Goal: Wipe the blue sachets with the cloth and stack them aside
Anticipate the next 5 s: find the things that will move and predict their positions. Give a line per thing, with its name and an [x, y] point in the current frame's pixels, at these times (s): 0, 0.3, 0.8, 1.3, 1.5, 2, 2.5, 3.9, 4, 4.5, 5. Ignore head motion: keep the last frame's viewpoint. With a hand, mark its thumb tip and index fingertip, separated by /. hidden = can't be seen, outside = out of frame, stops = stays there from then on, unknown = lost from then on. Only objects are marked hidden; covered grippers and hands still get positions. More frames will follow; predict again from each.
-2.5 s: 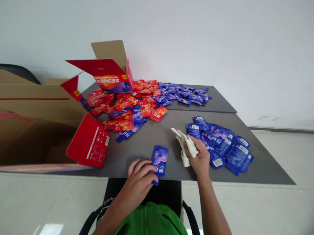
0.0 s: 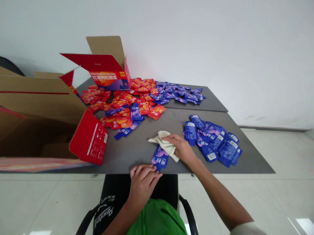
white cloth: [165, 143] [157, 160] [157, 154] [170, 139] [158, 164] [173, 138] [193, 158] [199, 174] [199, 173] [198, 172] [196, 171]
blue sachet: [160, 157] [164, 145] [157, 167] [161, 156] [164, 148] [162, 156] [163, 155] [195, 125] stops
blue sachet: [125, 132] [125, 132] [125, 132] [125, 132] [125, 132] [125, 132] [125, 132] [125, 132] [125, 132] [125, 132] [134, 125]
left hand: [160, 174]/[160, 176] [159, 173]/[159, 177] [159, 173]/[159, 176] [160, 173]/[160, 176] [157, 172]/[158, 176] [160, 173]/[160, 176] [162, 171]/[167, 157] [198, 141]/[203, 137] [198, 143]/[203, 137] [170, 127]/[168, 123] [137, 129]/[134, 125]
right hand: [169, 148]/[160, 141] [164, 160]/[154, 154] [164, 154]/[154, 148] [173, 140]/[166, 133] [164, 164]/[154, 158] [176, 139]/[169, 131] [193, 156]/[194, 149] [198, 171]/[195, 162] [198, 171]/[195, 162] [197, 171]/[194, 164] [196, 171]/[194, 165]

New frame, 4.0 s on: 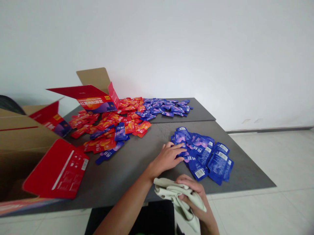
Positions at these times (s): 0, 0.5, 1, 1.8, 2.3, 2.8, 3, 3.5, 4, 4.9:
white cloth: [179, 198] [180, 196] [177, 194] [176, 195] [180, 195] [176, 181] [158, 177] [137, 154] [137, 152] [129, 176]
blue sachet: [107, 155] [107, 155] [117, 146] [120, 149] [129, 159] [133, 172] [134, 172] [135, 170] [136, 170] [136, 159]
left hand: [183, 158]/[188, 151] [151, 144]/[150, 139] [119, 150]/[117, 145] [117, 155]/[117, 151] [120, 160]/[122, 154] [130, 199]/[134, 183] [133, 207]/[138, 194] [138, 201]/[138, 192] [138, 201]/[138, 192] [138, 201]/[137, 195]
right hand: [178, 195]/[174, 184] [178, 195]/[175, 185] [177, 195]/[174, 187] [176, 194]/[174, 187] [178, 191]/[176, 183] [174, 177]/[176, 168] [157, 175]/[156, 166] [141, 153]/[133, 150] [141, 155]/[132, 152] [136, 174]/[126, 172]

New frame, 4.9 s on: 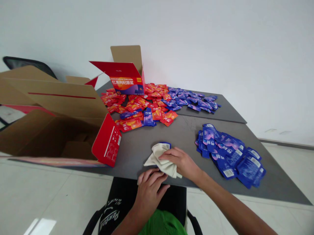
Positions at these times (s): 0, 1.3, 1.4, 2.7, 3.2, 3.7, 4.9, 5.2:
white cloth: [162, 160] [168, 137] [169, 141] [160, 162] [166, 144] [167, 136] [189, 142] [193, 142]
blue sachet: [165, 146] [163, 155] [164, 156] [166, 146] [164, 158] [164, 155] [166, 154] [169, 153]
left hand: [168, 183]/[167, 178] [168, 183]/[168, 175] [168, 183]/[168, 176] [166, 181]/[167, 179] [167, 182]/[168, 176] [167, 181]/[168, 175] [170, 162]/[160, 146] [169, 159]/[163, 146]
right hand: [167, 159]/[159, 156] [170, 140]/[164, 135] [172, 142]/[165, 135] [166, 162]/[157, 156] [170, 146]/[162, 140] [170, 139]/[163, 134] [190, 142]/[189, 134] [195, 141]/[194, 134]

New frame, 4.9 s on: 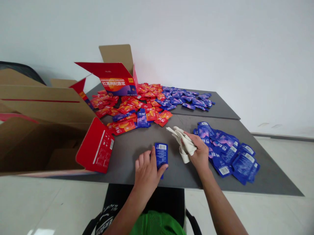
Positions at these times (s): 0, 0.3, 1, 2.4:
white cloth: [183, 142] [187, 142] [185, 144] [159, 160]
blue sachet: [161, 156] [164, 155] [164, 158] [169, 150]
left hand: [165, 164]/[154, 148] [164, 161]/[158, 147] [162, 189]/[165, 174] [159, 185]/[159, 173]
right hand: [184, 142]/[183, 134] [189, 140]/[188, 133] [187, 144]/[184, 136] [167, 162]/[157, 152]

